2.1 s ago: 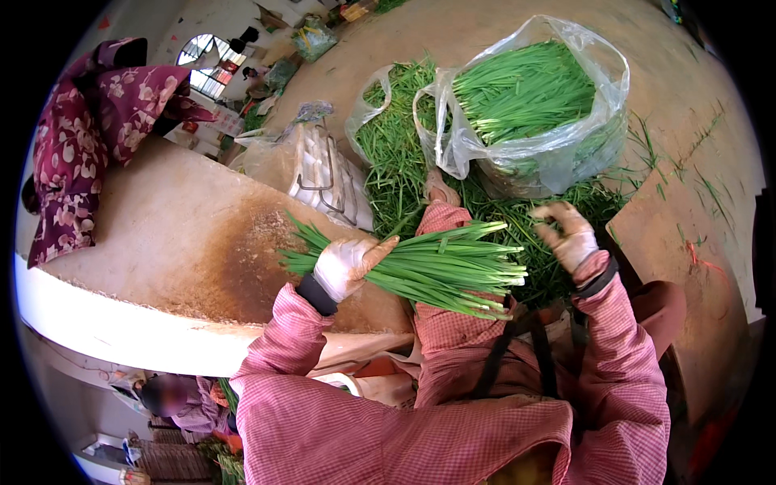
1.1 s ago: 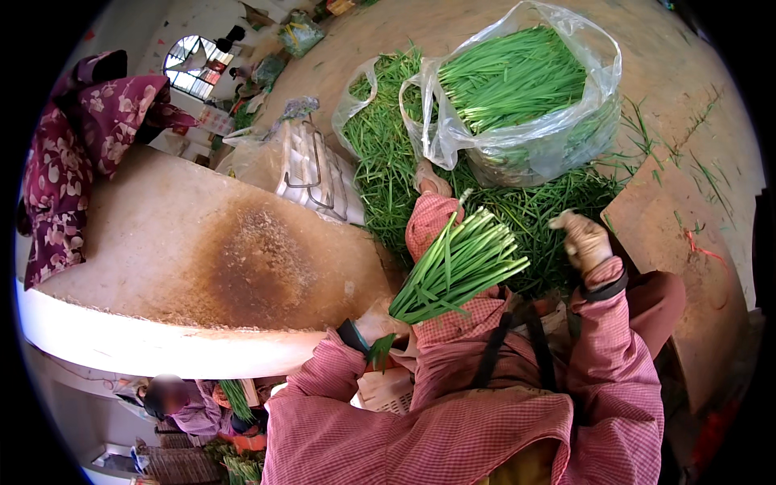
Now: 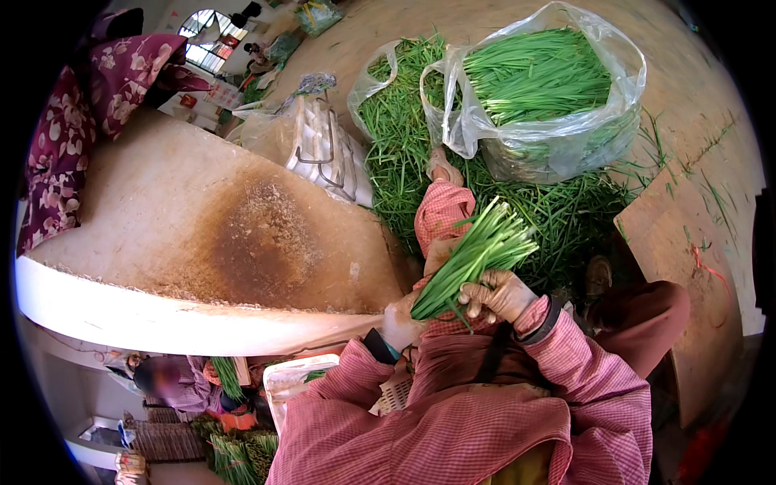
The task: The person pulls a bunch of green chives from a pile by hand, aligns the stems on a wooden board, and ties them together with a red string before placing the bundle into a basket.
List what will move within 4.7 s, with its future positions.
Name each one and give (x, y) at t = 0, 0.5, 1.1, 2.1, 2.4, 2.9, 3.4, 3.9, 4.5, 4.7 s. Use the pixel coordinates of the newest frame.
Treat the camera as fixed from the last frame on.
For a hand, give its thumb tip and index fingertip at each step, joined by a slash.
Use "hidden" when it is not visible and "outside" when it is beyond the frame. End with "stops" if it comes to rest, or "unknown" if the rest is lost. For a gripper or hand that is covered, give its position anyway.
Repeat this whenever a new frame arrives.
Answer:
bunch of green chives: (461, 269) (448, 272) (450, 281) (435, 277) (440, 263) (428, 263) (475, 304) (488, 323) stops
left hand: (436, 308)/(436, 296) (419, 311)/(414, 288) (414, 313)/(412, 285) (404, 320)/(410, 308) (414, 322)/(422, 305) (409, 320)/(409, 305) (444, 342)/(434, 305) (469, 348)/(493, 324) (471, 354)/(498, 330) (478, 364)/(496, 331)
right hand: (469, 285)/(467, 287) (543, 238)/(538, 228) (501, 251)/(501, 251) (636, 179)/(627, 180) (564, 272)/(567, 279) (550, 214)/(543, 231) (512, 254)/(484, 248) (509, 283)/(482, 278) (522, 291)/(519, 275) (541, 286)/(540, 263)

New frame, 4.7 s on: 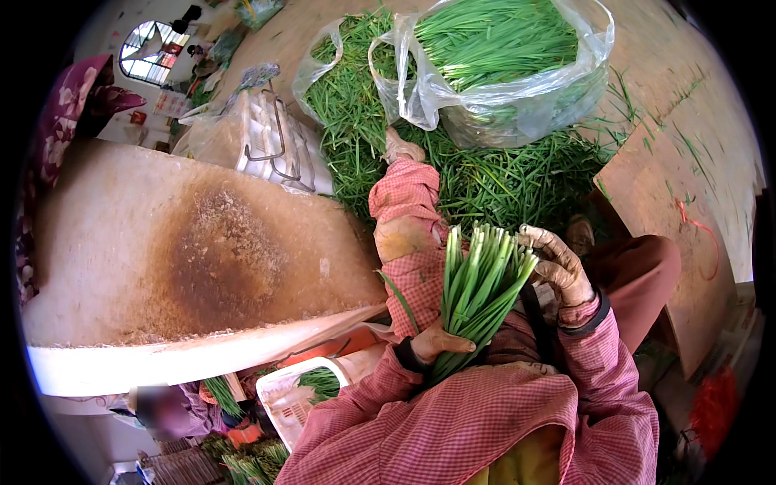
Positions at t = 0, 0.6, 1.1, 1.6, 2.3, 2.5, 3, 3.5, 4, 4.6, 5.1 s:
bunch of green chives: (475, 303) (478, 302) (470, 306) (453, 305) (463, 306) (452, 306) (520, 239) (714, 259) (688, 247) (703, 216) (703, 216)
left hand: (474, 350)/(487, 311) (480, 347)/(480, 311) (474, 353)/(477, 315) (458, 349)/(469, 327) (469, 353)/(471, 319) (460, 349)/(465, 319) (518, 300)/(512, 259) (559, 312)/(578, 264) (506, 207)/(493, 174) (440, 120)/(439, 115) (434, 121)/(431, 118)
right hand: (532, 260)/(528, 235) (573, 223)/(571, 208) (557, 229)/(550, 227) (559, 224)/(552, 223) (538, 194)/(544, 194) (589, 142)/(601, 130) (494, 268)/(504, 239) (716, 224)/(715, 224) (685, 228)/(708, 223) (496, 85)/(469, 53) (482, 102)/(461, 77)

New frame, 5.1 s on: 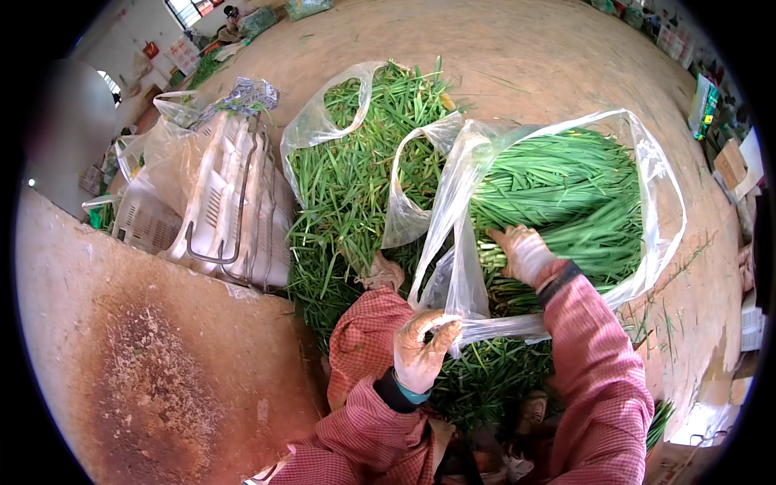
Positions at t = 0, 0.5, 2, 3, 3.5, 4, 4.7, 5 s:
bunch of green chives: (570, 249) (573, 266) (520, 479) (260, 460) (418, 479) (403, 480) (409, 483) (403, 471)
left hand: (457, 328)/(454, 318) (456, 328)/(454, 319) (461, 445)/(475, 421) (243, 452)/(257, 421) outside outside/(359, 472) outside/(368, 476) (352, 479)/(366, 473)
right hand: (508, 273)/(497, 227) (539, 295)/(525, 256) (558, 470)/(579, 434) outside/(237, 415) outside/(438, 461) (551, 427)/(540, 425) (549, 424)/(543, 419) outside/(547, 481)

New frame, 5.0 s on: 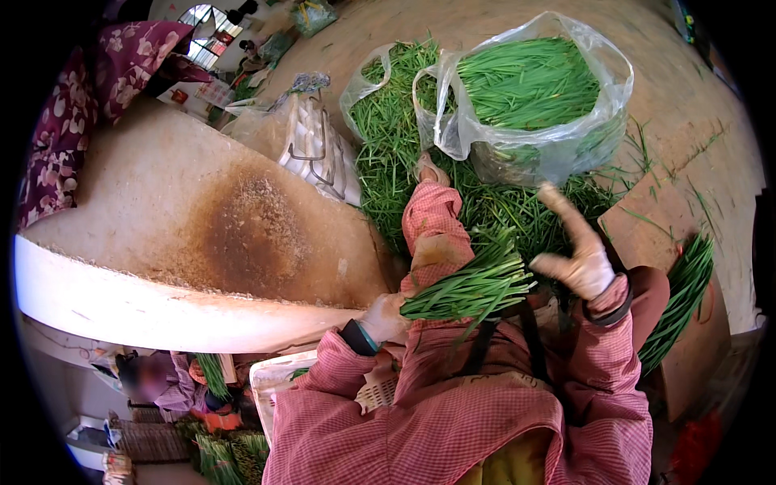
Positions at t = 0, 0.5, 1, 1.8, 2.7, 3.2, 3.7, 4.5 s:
bunch of green chives: (458, 293) (458, 303) (464, 320) (460, 308) (456, 311) (450, 308) (429, 287) (481, 320)
left hand: (415, 308)/(426, 297) (428, 348)/(441, 333) (431, 364)/(449, 348) (431, 368)/(449, 350) (431, 367)/(445, 350) (431, 362)/(440, 346) (423, 346)/(430, 315) (444, 344)/(434, 283)
right hand: (540, 258)/(546, 200) (571, 200)/(565, 208) (476, 239)/(461, 238) (510, 262)/(508, 253) (521, 247)/(519, 250) (501, 238)/(502, 241) (614, 173)/(608, 179) (522, 249)/(481, 248)

